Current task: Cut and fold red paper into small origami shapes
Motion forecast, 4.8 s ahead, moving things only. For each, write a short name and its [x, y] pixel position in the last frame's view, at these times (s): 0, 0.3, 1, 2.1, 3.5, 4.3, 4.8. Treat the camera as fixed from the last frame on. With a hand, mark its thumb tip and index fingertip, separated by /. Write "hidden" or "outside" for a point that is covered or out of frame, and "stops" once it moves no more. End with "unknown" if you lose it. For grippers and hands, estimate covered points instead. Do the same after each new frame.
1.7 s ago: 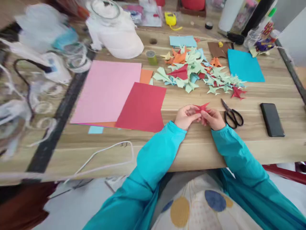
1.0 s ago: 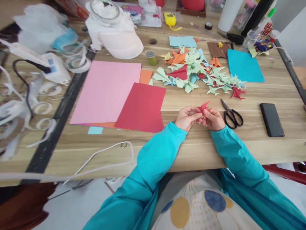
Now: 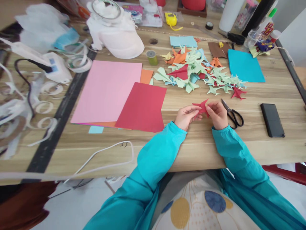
right hand: [206, 107]/[209, 106] [205, 110]/[206, 110] [201, 114]/[202, 112] [201, 113]/[203, 112] [203, 111]/[204, 110] stops

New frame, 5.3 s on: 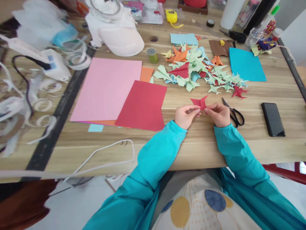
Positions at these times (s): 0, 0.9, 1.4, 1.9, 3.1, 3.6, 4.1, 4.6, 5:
small red origami figure: [200, 103] [200, 105] [198, 107] [200, 107] [200, 109] [202, 110] [203, 110] [204, 113] [204, 109]
left hand: [204, 109]/[201, 108] [202, 111]/[196, 111] [205, 113]/[190, 112] [204, 113]/[194, 112] [206, 114]/[194, 113] [207, 116]/[196, 114] [207, 117]/[198, 113] [208, 117]/[199, 112] [204, 111]/[195, 109]
right hand: [203, 109]/[207, 109] [203, 109]/[209, 109] [202, 112]/[207, 110] [205, 111]/[209, 109] [205, 109]/[204, 119] [208, 106]/[207, 122] [202, 111]/[203, 122] [203, 110]/[202, 121] [203, 108]/[204, 119]

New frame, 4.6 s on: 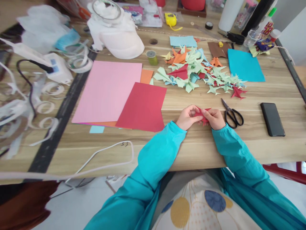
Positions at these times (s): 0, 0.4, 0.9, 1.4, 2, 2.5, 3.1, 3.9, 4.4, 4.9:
small red origami figure: [203, 114] [203, 110] [202, 109] [198, 108] [199, 108] [199, 109] [200, 109] [197, 109] stops
left hand: [207, 117]/[198, 113] [203, 111]/[195, 110] [199, 105]/[192, 108] [196, 107]/[189, 103] [196, 108]/[189, 110] [198, 109]/[190, 110] [205, 113]/[203, 109] [204, 112]/[199, 107] [202, 109]/[197, 106] [201, 109]/[197, 106]
right hand: [202, 110]/[201, 122] [202, 109]/[203, 120] [205, 108]/[207, 120] [210, 104]/[210, 103] [203, 112]/[201, 107] [202, 113]/[203, 109] [202, 113]/[203, 110] stops

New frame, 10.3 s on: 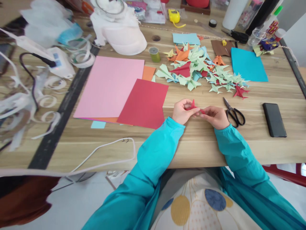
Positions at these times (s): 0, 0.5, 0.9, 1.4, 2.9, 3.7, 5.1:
small red origami figure: [194, 107] [193, 106] [194, 106] [196, 105] [197, 107] [195, 115] [202, 109]
left hand: [203, 109]/[194, 106] [204, 109]/[194, 107] [203, 107]/[194, 106] [202, 107]/[197, 102] [205, 110]/[200, 107] [202, 106]/[199, 112] [204, 112]/[200, 108]
right hand: [199, 116]/[201, 114] [202, 112]/[201, 115] [201, 112]/[204, 112] [201, 113]/[206, 109] [199, 114]/[200, 115] [197, 118]/[199, 121] [202, 112]/[202, 113]

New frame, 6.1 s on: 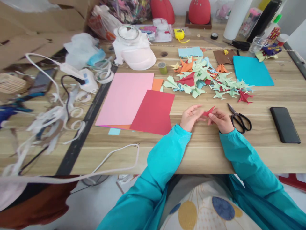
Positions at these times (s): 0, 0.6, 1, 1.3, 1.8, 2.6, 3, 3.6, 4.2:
small red origami figure: [208, 114] [203, 113] [200, 111] [200, 111] [202, 113] [201, 112] stops
left hand: [204, 110]/[203, 106] [208, 115]/[202, 109] [204, 113]/[199, 109] [205, 113]/[200, 109] [207, 115]/[202, 111] [206, 113]/[200, 110] [208, 116]/[201, 112] [208, 116]/[201, 112] [208, 115]/[203, 114]
right hand: [209, 115]/[210, 117] [209, 115]/[207, 117] [206, 117]/[207, 118] [205, 117]/[206, 119] [204, 119]/[205, 120] [206, 117]/[207, 120] [207, 116]/[208, 117] [204, 120]/[206, 116] [204, 119]/[205, 122]

